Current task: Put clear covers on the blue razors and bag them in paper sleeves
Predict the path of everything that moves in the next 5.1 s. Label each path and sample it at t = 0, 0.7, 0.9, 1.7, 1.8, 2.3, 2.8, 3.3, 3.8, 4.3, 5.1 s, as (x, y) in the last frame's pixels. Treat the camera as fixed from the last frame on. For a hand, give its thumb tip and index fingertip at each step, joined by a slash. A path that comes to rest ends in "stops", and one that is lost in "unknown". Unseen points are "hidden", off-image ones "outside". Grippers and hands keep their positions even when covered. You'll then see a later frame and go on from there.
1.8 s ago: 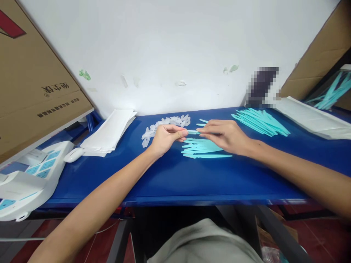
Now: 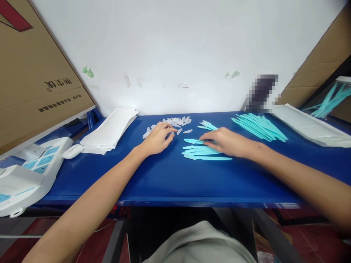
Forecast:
few blue razors: (201, 142) (209, 142) (209, 141) (208, 140) (209, 140) (210, 142) (209, 141) (214, 141) (212, 140) (212, 135) (211, 132)
clear razor cover: (188, 131) (188, 131) (188, 131) (188, 132) (186, 132) (180, 131) (180, 134) (180, 135) (182, 135) (183, 136) (184, 138)
left hand: (174, 135)/(178, 133) (172, 134)/(181, 131) (169, 135)/(181, 132) (185, 135)/(189, 129) (188, 134)/(191, 131) (180, 135)/(180, 137) (180, 136)/(185, 131) (180, 137)/(186, 132) (183, 137)/(186, 134) (182, 137)/(187, 135) (183, 138)/(186, 139)
right hand: (205, 143)/(198, 143) (211, 144)/(206, 143) (210, 142)/(205, 141) (206, 141)/(206, 140) (207, 141)/(206, 139) (208, 142)/(211, 144) (209, 142)/(210, 143) (212, 143)/(212, 142) (211, 140)/(213, 141) (211, 136)/(210, 137) (210, 133)/(208, 133)

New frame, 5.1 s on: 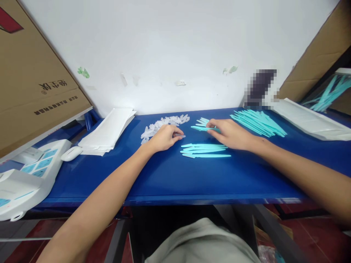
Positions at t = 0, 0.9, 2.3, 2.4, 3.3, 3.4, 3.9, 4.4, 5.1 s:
few blue razors: (209, 129) (205, 134) (203, 137) (203, 137) (202, 134) (203, 134) (204, 128) (211, 124) (209, 124)
clear razor cover: (182, 137) (183, 137) (185, 139) (185, 139) (188, 132) (188, 133) (191, 125) (202, 120) hidden
left hand: (182, 137)/(184, 137) (182, 140)/(186, 136) (186, 140)/(186, 140) (186, 140)/(186, 141) (188, 135)/(189, 130) (187, 134)/(187, 133) (189, 128)/(189, 128) (161, 126)/(153, 137) (171, 127)/(166, 134)
right hand: (208, 131)/(207, 131) (206, 135)/(201, 135) (207, 138)/(199, 138) (207, 139)/(199, 138) (202, 134)/(196, 133) (202, 136)/(196, 135) (205, 131)/(198, 128) (217, 125)/(212, 119) (213, 127)/(208, 126)

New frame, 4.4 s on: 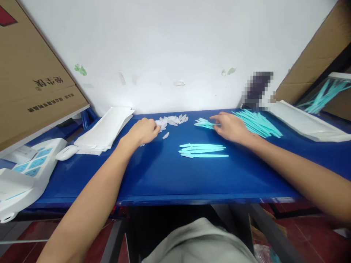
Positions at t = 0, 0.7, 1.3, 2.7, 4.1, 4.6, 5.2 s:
few blue razors: (202, 147) (202, 147) (199, 147) (203, 133) (216, 120) (205, 126) (202, 133)
clear razor cover: (166, 135) (166, 135) (166, 135) (172, 135) (176, 138) (183, 137) (185, 140)
left hand: (160, 126)/(152, 136) (169, 127)/(164, 133) (150, 121)/(150, 119) (168, 134)/(172, 134) (175, 137)/(177, 140) (178, 141)/(179, 142) (183, 142)/(180, 141)
right hand: (215, 125)/(210, 119) (211, 127)/(207, 126) (202, 149)/(201, 146) (203, 135)/(197, 135) (221, 121)/(211, 121) (207, 130)/(201, 127) (206, 134)/(196, 132)

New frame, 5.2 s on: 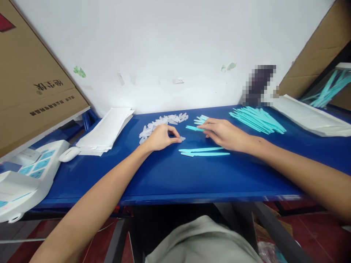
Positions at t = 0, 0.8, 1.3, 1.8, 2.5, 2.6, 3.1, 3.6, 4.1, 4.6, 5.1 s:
few blue razors: (202, 131) (200, 140) (199, 134) (201, 134) (205, 125) (212, 122) (209, 123) hidden hidden hidden hidden
clear razor cover: (182, 139) (184, 140) (184, 134) (186, 133) (192, 124) hidden hidden hidden hidden hidden hidden
left hand: (183, 140)/(181, 140) (188, 144)/(185, 140) (184, 137)/(184, 133) (188, 134)/(180, 137) (180, 129)/(178, 124) (169, 122)/(167, 120) (153, 117)/(152, 127) (159, 129)/(159, 130) (167, 133)/(172, 134) (154, 126)/(155, 128) (166, 130)/(168, 133)
right hand: (206, 132)/(196, 130) (200, 139)/(188, 140) (202, 135)/(192, 134) (201, 135)/(192, 135) (207, 125)/(200, 122) (213, 119)/(208, 117) (209, 119)/(209, 121) (203, 158)/(201, 151) (203, 148)/(205, 148) stops

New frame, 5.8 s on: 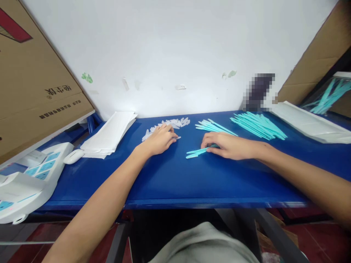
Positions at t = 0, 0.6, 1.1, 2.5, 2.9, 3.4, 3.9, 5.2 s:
few blue razors: (205, 150) (207, 153) (206, 135) (204, 137) (205, 139) (205, 139) (203, 142) (201, 137)
clear razor cover: (177, 137) (176, 141) (174, 138) (183, 142) (183, 143) (184, 143) (184, 143) (187, 134)
left hand: (175, 139)/(178, 139) (173, 137)/(180, 136) (171, 138)/(172, 140) (180, 144)/(184, 142) (181, 145)/(184, 143) (182, 146)/(185, 143) (183, 146)/(185, 143) (188, 131)/(182, 144)
right hand: (206, 151)/(203, 153) (208, 156)/(208, 156) (202, 137)/(206, 139) (203, 139)/(196, 133) (205, 142)/(196, 139) (205, 141)/(197, 139) (207, 141)/(197, 142) (200, 140)/(194, 143)

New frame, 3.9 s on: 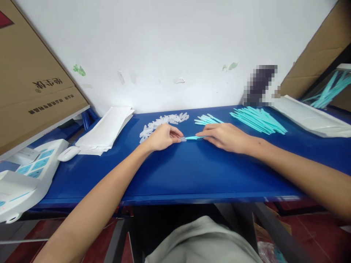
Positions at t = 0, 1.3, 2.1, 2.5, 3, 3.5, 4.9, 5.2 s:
few blue razors: (202, 137) (200, 133) (211, 124) hidden hidden hidden hidden hidden
clear razor cover: (183, 139) (186, 130) hidden hidden hidden hidden hidden hidden
bunch of capped blue razors: (210, 121) (210, 121) (211, 123) (215, 120) (211, 104) (215, 106) (200, 141) (202, 141)
white paper sleeve: (105, 129) (105, 129) (100, 130) (106, 128) (106, 126) (86, 96) hidden (155, 209)
left hand: (182, 141)/(184, 139) (187, 126)/(181, 139) (129, 115)/(116, 106) (124, 119)/(107, 110) (118, 117)/(101, 105) (84, 80)/(95, 88) unknown
right hand: (206, 137)/(196, 137) (200, 135)/(193, 138) (208, 122)/(214, 114) (213, 126)/(218, 123) (207, 111)/(207, 113) (202, 111)/(211, 119) (209, 130)/(209, 133) (216, 132)/(215, 134)

